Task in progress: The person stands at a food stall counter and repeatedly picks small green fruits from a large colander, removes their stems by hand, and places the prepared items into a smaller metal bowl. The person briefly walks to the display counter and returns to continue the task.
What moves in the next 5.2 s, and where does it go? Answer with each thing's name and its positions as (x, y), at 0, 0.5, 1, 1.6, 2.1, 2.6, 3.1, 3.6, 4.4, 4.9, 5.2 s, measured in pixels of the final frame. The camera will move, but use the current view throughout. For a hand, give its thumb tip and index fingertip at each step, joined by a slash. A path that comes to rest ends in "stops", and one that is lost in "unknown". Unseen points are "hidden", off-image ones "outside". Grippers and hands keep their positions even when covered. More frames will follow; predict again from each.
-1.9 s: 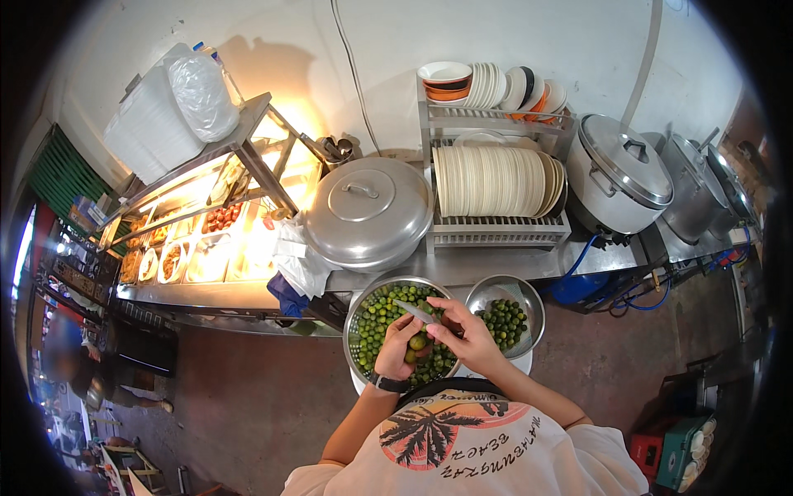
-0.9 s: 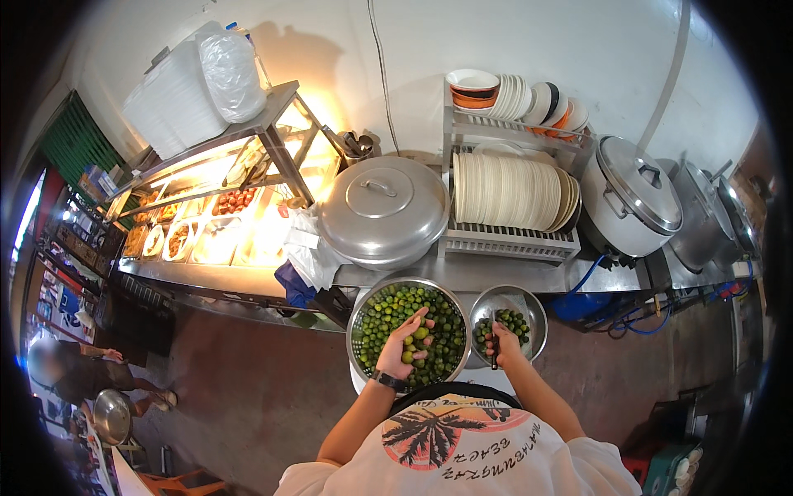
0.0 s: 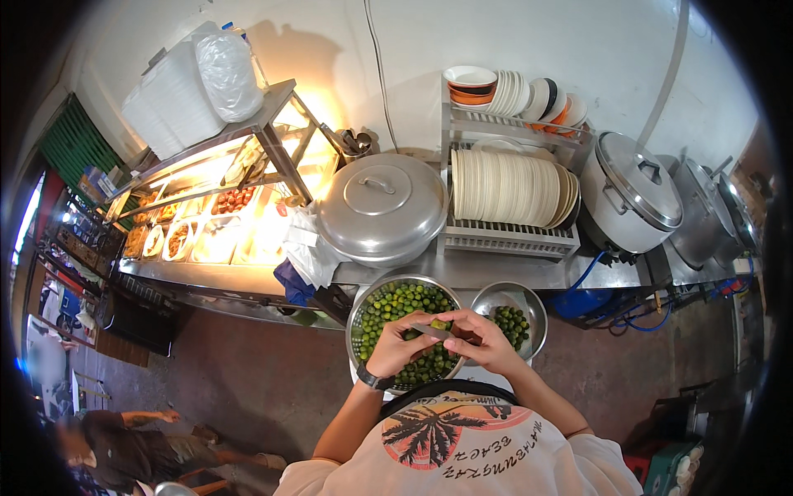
small knife with black handle: (441, 335) (444, 328) (505, 332) (456, 312) (446, 340) (451, 337) (483, 339) (473, 324) (456, 324) (440, 322) (438, 324)
left hand: (435, 337)/(438, 323) (440, 336)/(441, 322) (408, 312)/(431, 311) (431, 322)/(436, 304) (434, 335)/(436, 318) (426, 336)/(431, 322) (403, 311)/(428, 316) (428, 325)/(428, 307) (425, 321)/(433, 307) (417, 310)/(432, 307) (426, 314)/(436, 305)
right hand: (449, 343)/(441, 319) (454, 339)/(444, 314) (503, 317)/(499, 322) (460, 328)/(458, 297) (450, 349)/(444, 317) (451, 348)/(442, 320) (480, 316)/(476, 314) (468, 316)/(468, 286) (459, 329)/(451, 302) (448, 332)/(445, 302) (444, 335)/(441, 305)

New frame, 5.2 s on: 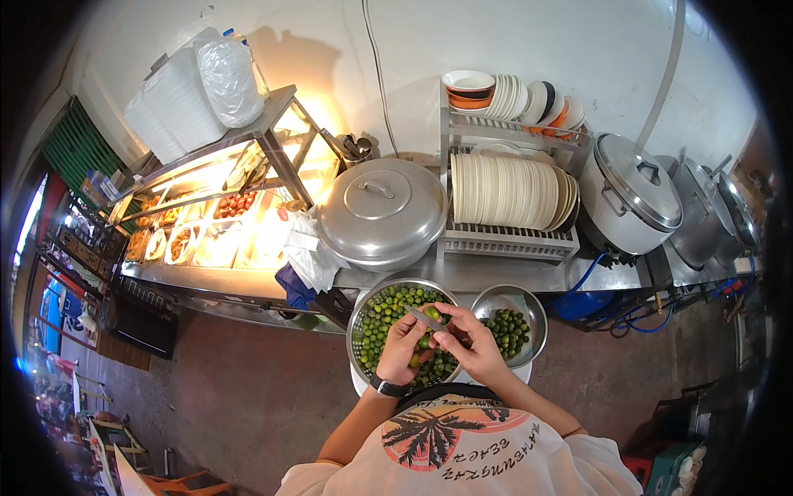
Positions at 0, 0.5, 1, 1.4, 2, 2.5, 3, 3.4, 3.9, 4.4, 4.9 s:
small knife with black handle: (436, 326) (441, 328) (483, 335) (476, 331) (436, 330) (433, 331) (446, 325) (502, 333) (447, 334) stops
left hand: (424, 316)/(435, 308) (423, 319)/(433, 310) (425, 328)/(437, 319) (411, 318)/(430, 317) (416, 320)/(429, 314) (422, 325)/(425, 317) (431, 321)/(430, 317) (413, 322)/(427, 319) (435, 334)/(432, 317) (435, 335)/(431, 315) (436, 339)/(430, 325)
right hand: (441, 337)/(439, 308) (445, 337)/(438, 310) (481, 315)/(476, 311) (475, 310)/(472, 299) (442, 342)/(441, 311) (440, 342)/(431, 314) (450, 326)/(444, 309) (502, 317)/(500, 321) (456, 341)/(447, 311) (452, 348)/(441, 318) (450, 349)/(439, 320)

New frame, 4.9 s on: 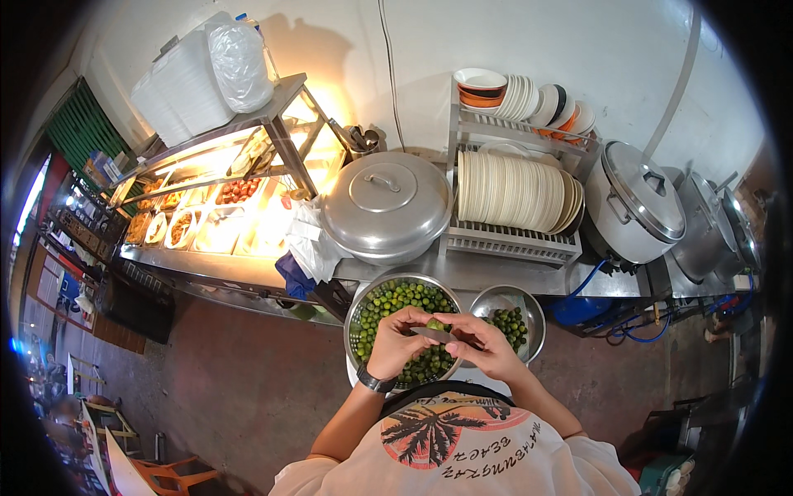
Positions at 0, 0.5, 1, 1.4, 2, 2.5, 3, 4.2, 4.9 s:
small knife with black handle: (446, 337) (451, 321) (489, 321) (452, 328) (435, 335) (444, 324) (494, 336) (432, 328) (478, 342)
handful of small green citrus fruits: (425, 327) (420, 333) (412, 329) (422, 325) (421, 322) (419, 323) (414, 339) (424, 323) (410, 334)
left hand: (437, 336)/(431, 322) (426, 320)/(430, 316) (413, 315)/(428, 309) (427, 329)/(436, 315) (426, 332)/(431, 313) (432, 322)/(431, 315) (417, 325)/(430, 317) (423, 329)/(427, 314) (404, 318)/(419, 320)
right hand: (450, 347)/(441, 317) (457, 321)/(449, 309) (493, 305)/(489, 306) (458, 339)/(455, 304) (440, 346)/(434, 314) (446, 334)/(440, 311) (495, 319)/(492, 321) (439, 340)/(433, 314) (476, 320)/(471, 318)

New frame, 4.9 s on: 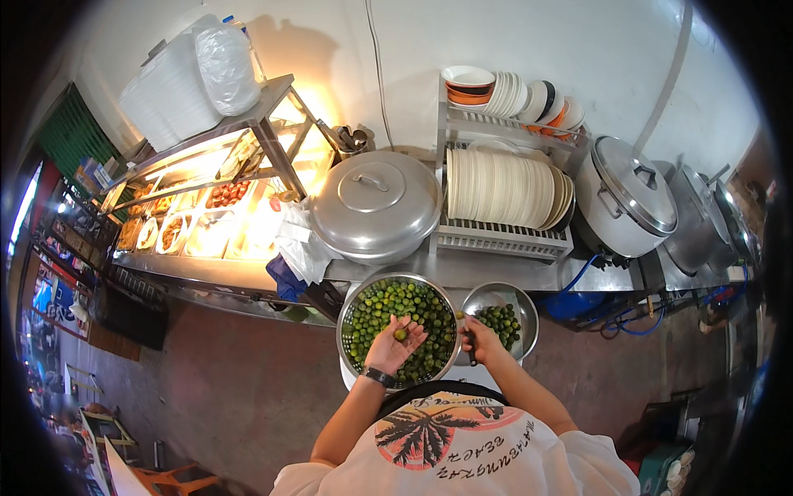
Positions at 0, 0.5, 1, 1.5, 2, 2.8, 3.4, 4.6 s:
small knife with black handle: (470, 340) (462, 325) (425, 327) (431, 319) (500, 340) (511, 367) (501, 362) (419, 315)
handful of small green citrus fruits: (400, 334) (419, 317) (424, 316) (433, 322) hidden hidden hidden hidden
left hand: (394, 318)/(409, 320) (412, 323)/(417, 304) (415, 326)/(420, 308) (424, 326)/(427, 315) (393, 354)/(379, 336) (423, 318)/(414, 303) (421, 336)/(422, 325) (390, 316)/(402, 312)
right hand: (467, 317)/(461, 316) (458, 313)/(457, 287) (431, 340)/(429, 307) (441, 333)/(436, 313) (501, 319)/(499, 319) (508, 352)/(515, 350) (498, 348)/(504, 343) (427, 324)/(422, 301)

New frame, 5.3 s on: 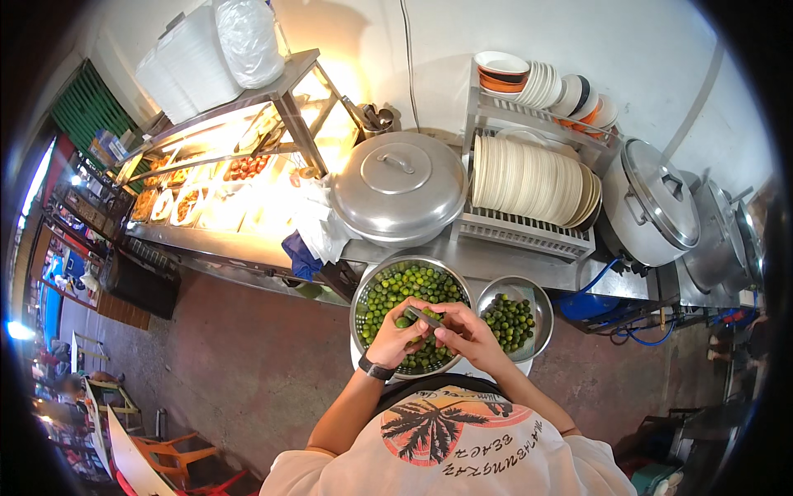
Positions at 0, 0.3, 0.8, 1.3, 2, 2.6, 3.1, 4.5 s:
small knife with black handle: (431, 321) (439, 319) (438, 322) (456, 312) (493, 331) (461, 313) (472, 326) (470, 313)
handful of small green citrus fruits: (410, 322) (411, 322) (413, 323) (420, 319) (418, 327) (422, 329) stops
left hand: (427, 319)/(428, 309) (429, 317)/(431, 305) (432, 321)/(431, 310) (436, 317)/(438, 303) (416, 304)/(427, 297) (433, 311)/(436, 314) (435, 313)/(436, 315) (436, 320)/(445, 307)
right hand: (440, 331)/(434, 308) (445, 329)/(438, 304) (447, 333)/(440, 309) (462, 315)/(455, 302) (491, 309)/(489, 299) (445, 335)/(463, 292) (452, 331)/(472, 291) (451, 326)/(475, 276)

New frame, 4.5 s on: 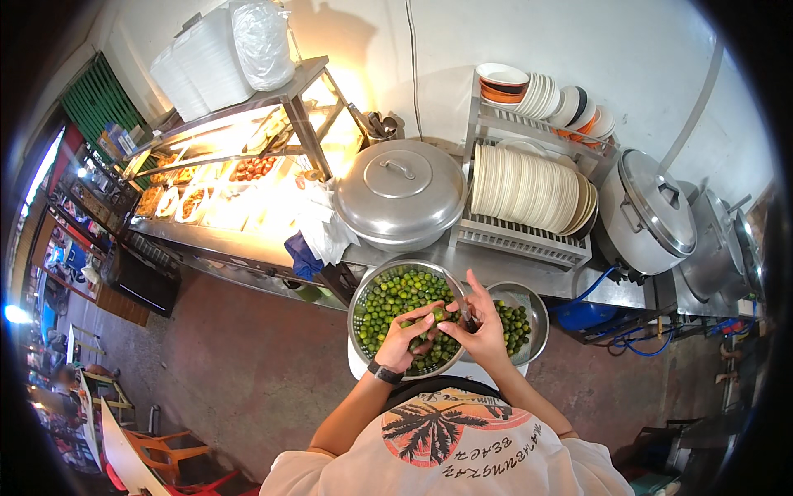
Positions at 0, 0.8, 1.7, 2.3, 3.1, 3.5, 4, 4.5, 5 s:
small knife with black handle: (465, 310) (437, 322) (466, 335) (475, 327) (523, 313) (569, 325) (546, 367) (545, 370) (548, 345)
handful of small green citrus fruits: (419, 329) (415, 327) (417, 330) (426, 332) (396, 335) (433, 336) (498, 312) (499, 316) (508, 322)
left hand: (432, 317)/(441, 305) (427, 316)/(431, 300) (418, 308)/(428, 305) (433, 307)/(438, 313) (400, 304)/(403, 321) (452, 328)/(443, 333) (508, 306)/(505, 315) (506, 309)/(503, 308) (511, 309)/(509, 312)
right hand: (446, 323)/(471, 275) (439, 331)/(440, 301) (465, 313)/(459, 305) (476, 317)/(477, 300) (527, 298)/(523, 287) (575, 314)/(574, 306) (552, 350)/(553, 345) (548, 356)/(549, 353) (547, 330)/(550, 319)

